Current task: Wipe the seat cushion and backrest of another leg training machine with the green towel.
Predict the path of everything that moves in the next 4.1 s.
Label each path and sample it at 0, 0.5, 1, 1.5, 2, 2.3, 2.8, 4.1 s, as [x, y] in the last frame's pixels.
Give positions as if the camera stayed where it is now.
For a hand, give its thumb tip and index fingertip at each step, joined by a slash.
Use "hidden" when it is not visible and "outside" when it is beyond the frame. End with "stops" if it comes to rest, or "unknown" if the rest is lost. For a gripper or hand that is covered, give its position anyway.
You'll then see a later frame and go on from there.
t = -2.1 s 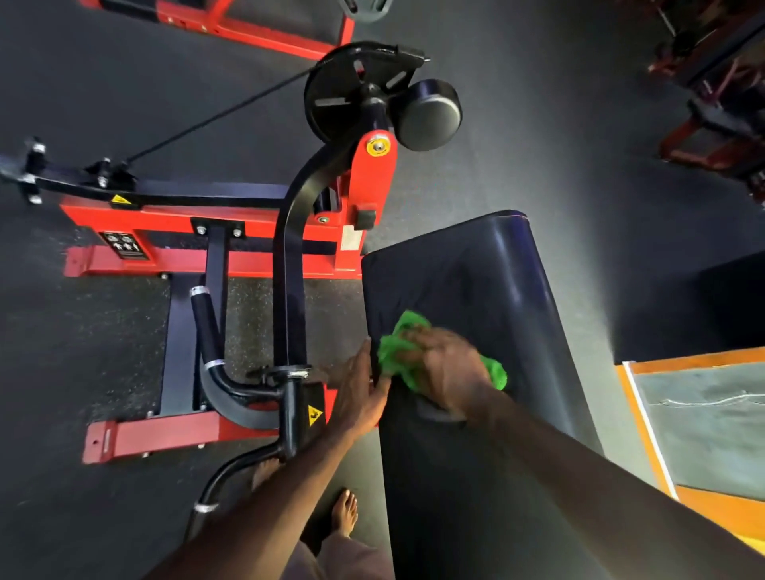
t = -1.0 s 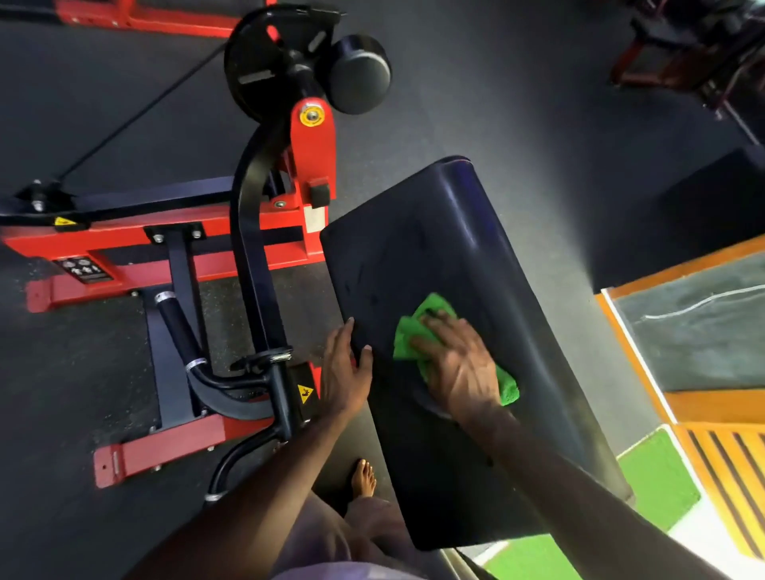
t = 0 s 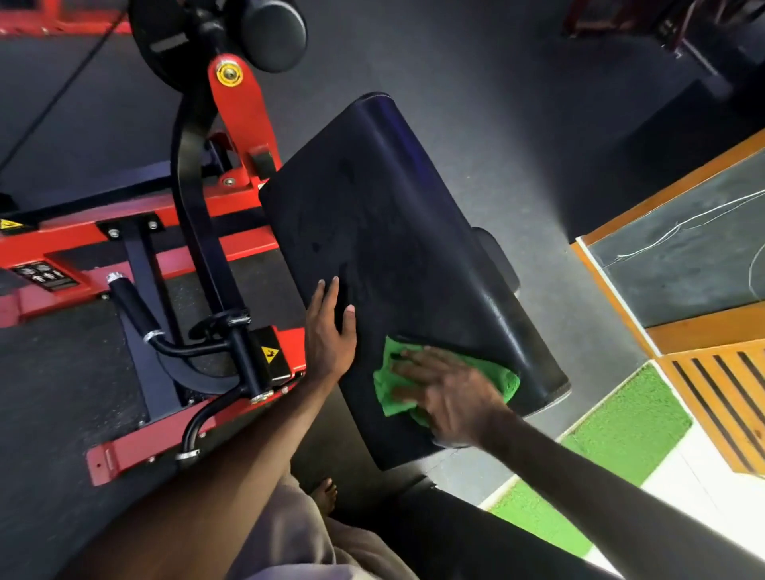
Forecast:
green towel bunched with a dark gray cloth: [436, 383] [435, 324] [408, 413] [440, 390] [467, 353] [440, 356] [408, 357] [361, 244]
left hand: [350, 307]/[335, 281] [349, 350]/[328, 324] [347, 358]/[327, 336] [358, 356]/[342, 334] [360, 363]/[340, 338] [359, 364]/[339, 338] [342, 360]/[323, 334] [306, 320]/[312, 292]
right hand: [423, 428]/[392, 394] [413, 367]/[403, 314] [387, 447]/[375, 431] [416, 419]/[396, 389] [437, 387]/[435, 344] [419, 387]/[412, 344] [388, 380]/[374, 347] [344, 255]/[333, 233]

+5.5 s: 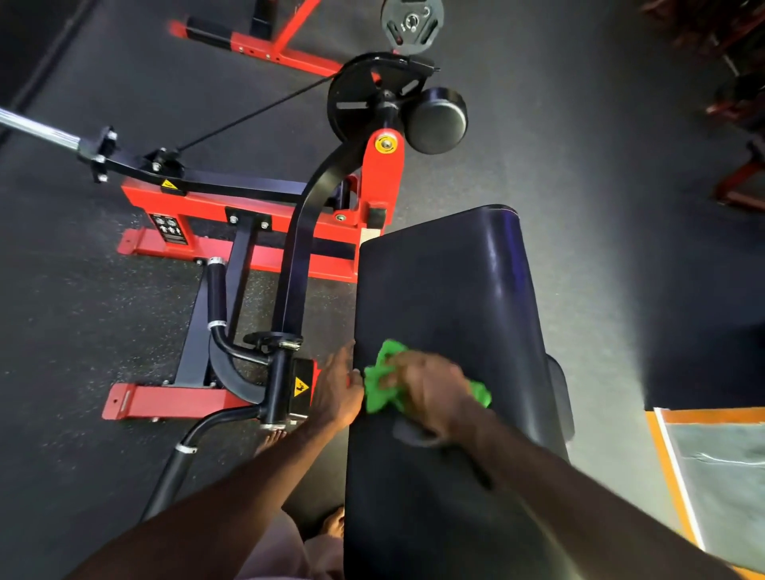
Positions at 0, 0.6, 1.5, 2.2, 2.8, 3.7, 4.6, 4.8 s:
green towel bunched with a dark gray cloth: [417, 385] [424, 361] [452, 343] [481, 330] [459, 404] [522, 370] [560, 379] [578, 423]
left hand: [354, 375]/[354, 345] [358, 376]/[355, 339] [365, 370]/[357, 339] [367, 368]/[359, 342] [368, 375]/[363, 355] [449, 350]/[450, 325] [536, 353]/[524, 330] [541, 376]/[538, 344]
right hand: [396, 405]/[377, 381] [396, 388]/[389, 357] [429, 344]/[415, 324] [458, 333]/[442, 314] [435, 423]/[410, 404] [471, 371]/[498, 334] [568, 375]/[571, 336] [587, 406]/[585, 373]

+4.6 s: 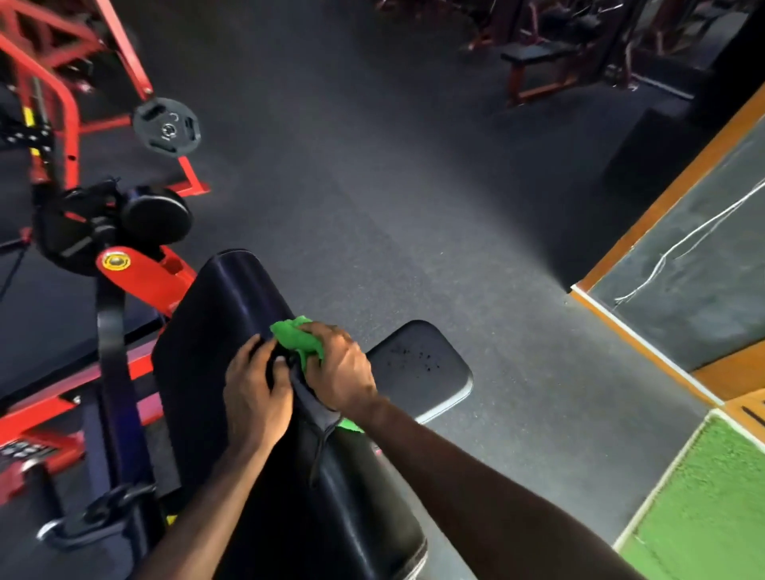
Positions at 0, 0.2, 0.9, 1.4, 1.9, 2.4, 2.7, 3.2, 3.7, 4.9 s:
green towel bunched with a dark gray cloth: [313, 368] [366, 387] [395, 364] [326, 354] [315, 342] [301, 326] [281, 308] [316, 343] [326, 361] [334, 371]
left hand: [280, 362]/[274, 346] [306, 374]/[292, 348] [288, 356]/[264, 328] [288, 345]/[255, 332] [267, 303]/[228, 305] [253, 308]/[227, 299] [248, 309]/[230, 300] [253, 300]/[226, 294] stops
right hand: [315, 361]/[301, 327] [360, 370]/[349, 343] [391, 336]/[384, 326] [318, 340]/[308, 314] [313, 340]/[294, 315] [304, 330]/[280, 299] [288, 316]/[259, 289] [309, 333]/[296, 307] [316, 350]/[304, 327] [320, 358]/[311, 337]

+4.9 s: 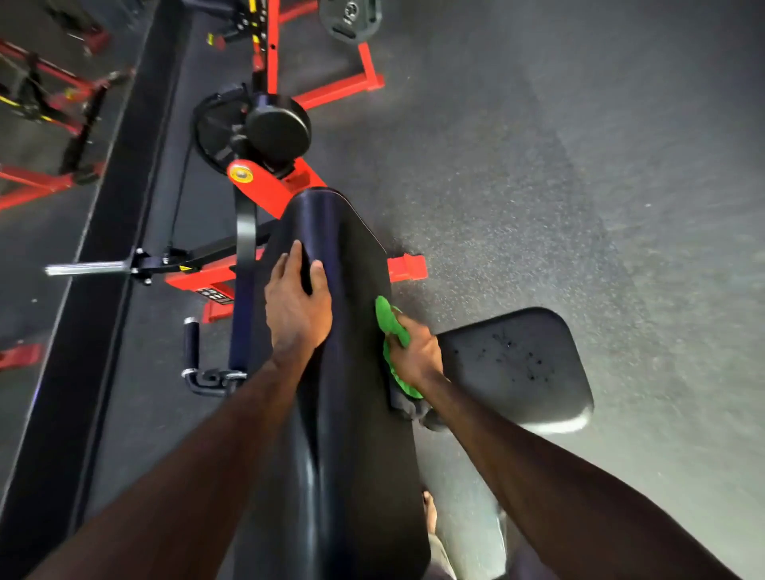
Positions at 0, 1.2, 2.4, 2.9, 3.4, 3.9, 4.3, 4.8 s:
green towel bunched with a dark gray cloth: [399, 356] [391, 506] [518, 466] [598, 368] [585, 323] [527, 296] [514, 269] [454, 255]
left hand: [314, 262]/[296, 244] [348, 353]/[335, 313] [436, 373]/[431, 342] [473, 356]/[456, 346] [494, 380]/[471, 382] [486, 351]/[470, 370] [503, 347]/[487, 368] [461, 330]/[453, 351]
right hand: [388, 337]/[388, 309] [385, 486]/[376, 448] [495, 429]/[496, 398] [570, 347]/[558, 323] [552, 317]/[528, 304] [507, 302]/[486, 303] [499, 284]/[476, 296] [448, 270]/[426, 288]

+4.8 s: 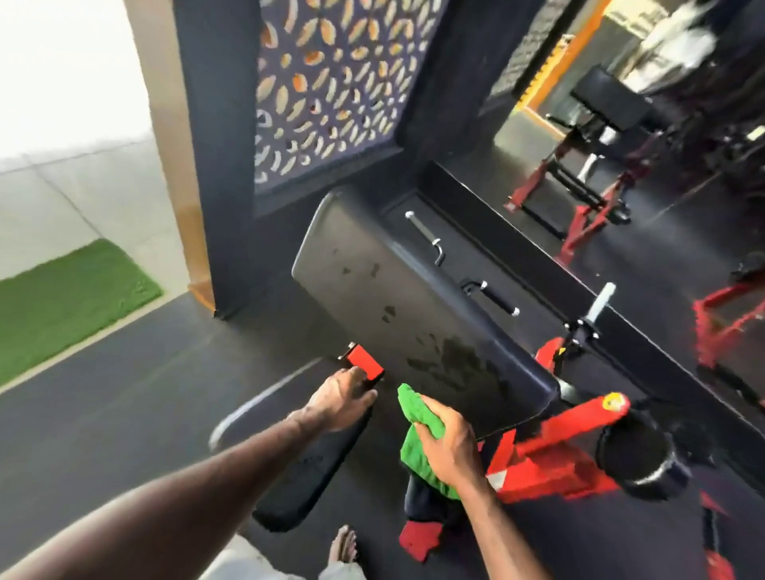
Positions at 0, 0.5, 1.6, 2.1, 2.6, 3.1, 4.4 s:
green towel bunched with a dark gray cloth: [426, 450] [485, 397] [445, 342] [422, 335] [388, 300] [423, 349] [422, 344]
left hand: [373, 393]/[364, 382] [416, 390]/[422, 409] [422, 399]/[418, 385] [411, 405]/[402, 389] [420, 395]/[402, 382] [423, 413]/[406, 393] [428, 419]/[418, 401]
right hand: [418, 431]/[420, 402] [459, 406]/[430, 388] [454, 373]/[438, 377] [436, 366]/[417, 367] [382, 324]/[367, 322] [427, 376]/[413, 384] [422, 371]/[408, 376]

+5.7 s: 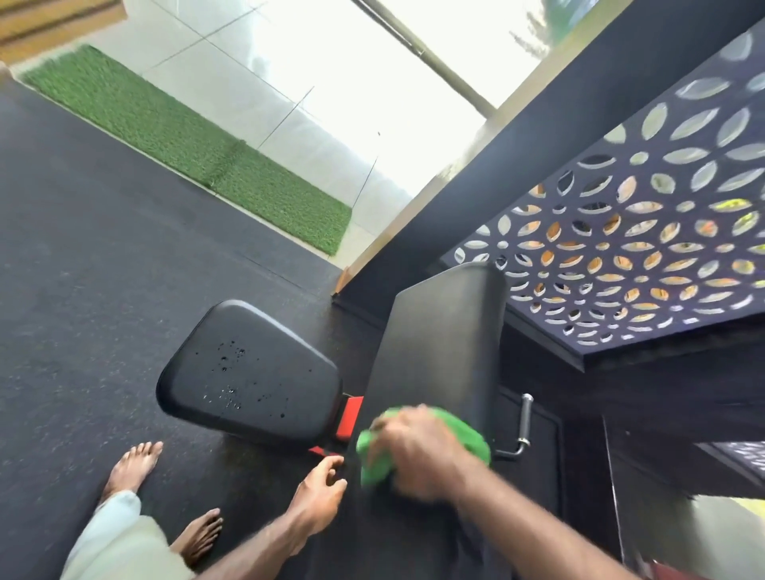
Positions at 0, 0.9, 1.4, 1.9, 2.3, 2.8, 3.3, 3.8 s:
green towel bunched with a dark gray cloth: [421, 446] [378, 443] [392, 445] [288, 480] [288, 430] [293, 400] [265, 371] [308, 370]
left hand: [341, 481]/[347, 459] [340, 482]/[342, 477] [326, 489]/[332, 476] [224, 438]/[231, 428] [245, 323]/[254, 309] [264, 313]/[262, 315] stops
right hand: [392, 465]/[370, 451] [347, 464]/[346, 454] [355, 440]/[353, 437] [279, 473]/[277, 439] [282, 443]/[316, 413] [284, 397]/[312, 385] [240, 368]/[258, 343] [301, 373]/[320, 354]

